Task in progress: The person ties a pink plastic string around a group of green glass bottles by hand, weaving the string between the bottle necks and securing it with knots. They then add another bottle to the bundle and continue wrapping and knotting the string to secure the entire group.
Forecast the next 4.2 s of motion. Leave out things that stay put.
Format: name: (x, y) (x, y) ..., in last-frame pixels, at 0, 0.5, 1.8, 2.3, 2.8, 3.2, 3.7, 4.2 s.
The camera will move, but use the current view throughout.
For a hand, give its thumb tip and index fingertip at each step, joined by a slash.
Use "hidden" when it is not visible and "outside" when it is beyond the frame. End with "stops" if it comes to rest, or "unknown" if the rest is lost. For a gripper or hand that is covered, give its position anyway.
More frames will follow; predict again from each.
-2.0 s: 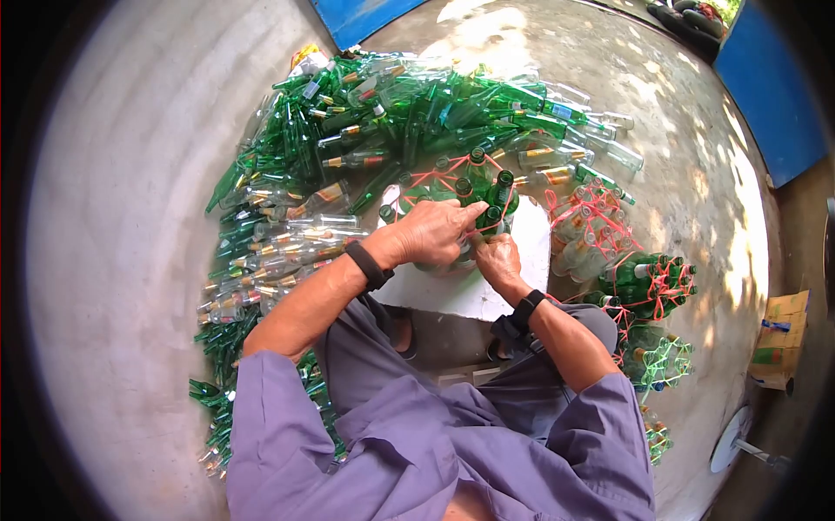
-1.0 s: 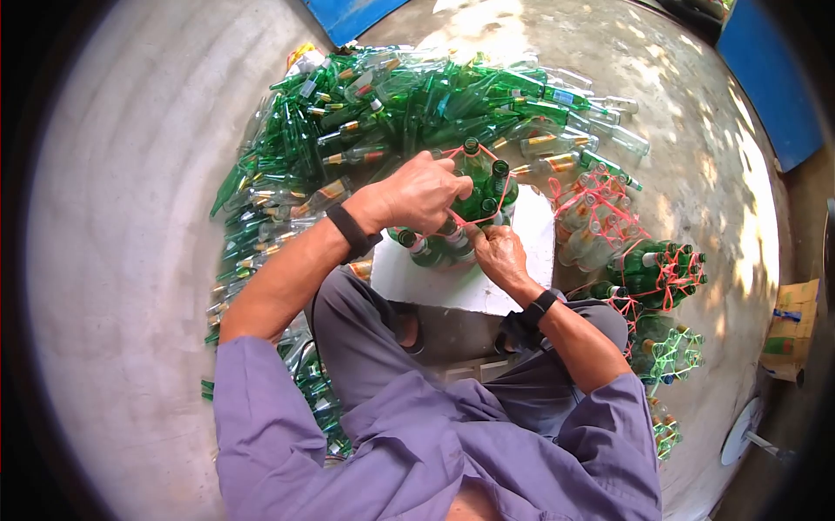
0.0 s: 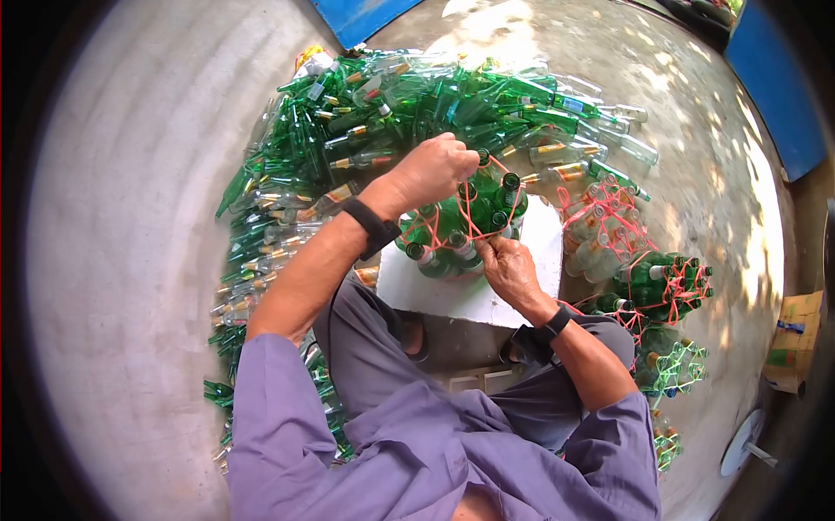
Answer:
pink plastic string: (468, 215) (473, 215) (487, 237) (492, 237) (482, 237) (479, 239) (480, 236) (489, 236)
left hand: (459, 173)/(461, 176) (470, 173)/(471, 177) (476, 245)/(485, 200) (474, 243)/(484, 205) (504, 280)/(501, 272) (496, 275)/(499, 268) (498, 324)/(510, 311) (476, 244)/(478, 202)
right hand: (479, 242)/(487, 255) (477, 243)/(487, 257) (502, 258)/(507, 277) (511, 267)/(516, 284) (511, 280)/(506, 299) (521, 272)/(514, 296) (491, 244)/(485, 250) (495, 244)/(487, 252)

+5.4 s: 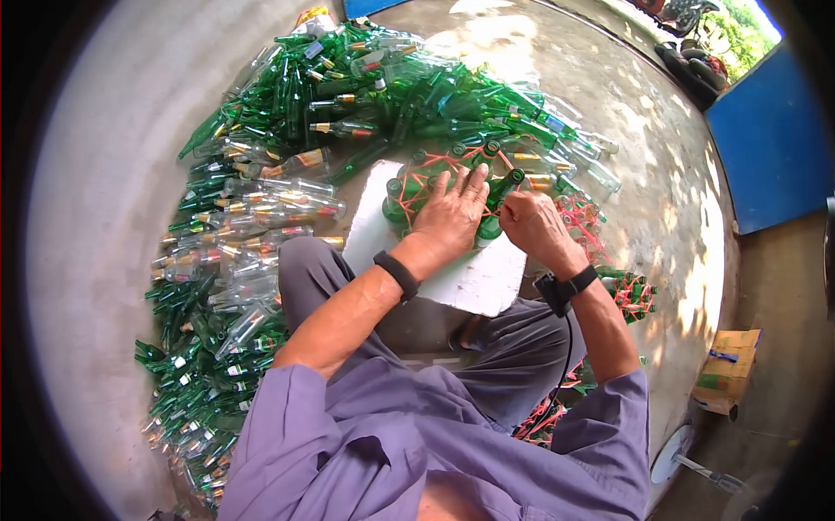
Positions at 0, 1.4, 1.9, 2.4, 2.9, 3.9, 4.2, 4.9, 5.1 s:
pink plastic string: (493, 208) (497, 204) (478, 203) (468, 207) (461, 210) (495, 215) (488, 212) (472, 194) (472, 193)
left hand: (467, 217)/(483, 182) (470, 218)/(487, 185) (426, 250)/(393, 205) (410, 219)/(388, 182) (412, 211)/(414, 194) (488, 231)/(525, 191) (478, 218)/(502, 184) (459, 164)/(465, 164) (462, 161)/(469, 164)
right hand: (507, 208)/(517, 214) (509, 209)/(504, 212) (507, 207)/(500, 208) (497, 217)/(491, 219) (485, 220)/(491, 231) (483, 210)/(486, 233) (485, 209)/(488, 233) (488, 211)/(485, 220) (488, 209)/(485, 220)

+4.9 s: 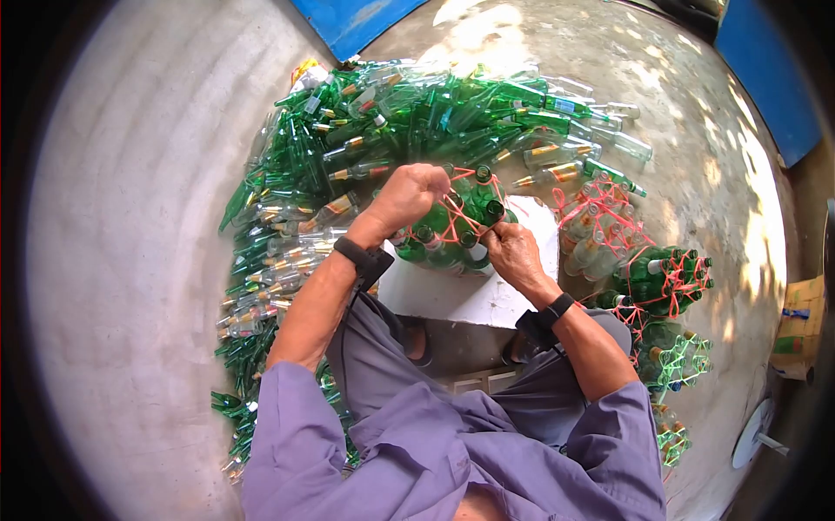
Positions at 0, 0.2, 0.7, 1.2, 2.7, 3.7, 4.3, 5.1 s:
pink plastic string: (463, 216) (463, 215) (465, 218) (476, 224) (485, 211) (470, 216) (457, 237) (480, 236)
left hand: (439, 191)/(445, 188) (443, 186)/(451, 187) (443, 189)/(452, 186) (466, 228)/(463, 198) (478, 248)/(472, 197) (425, 291)/(388, 250) (407, 225)/(395, 199) (459, 250)/(480, 217)
right hand: (484, 229)/(488, 238) (484, 227)/(488, 237) (492, 237)/(496, 252) (500, 247)/(503, 257) (502, 206)/(508, 205) (503, 201)/(503, 208) (479, 247)/(495, 263) (481, 241)/(490, 255)

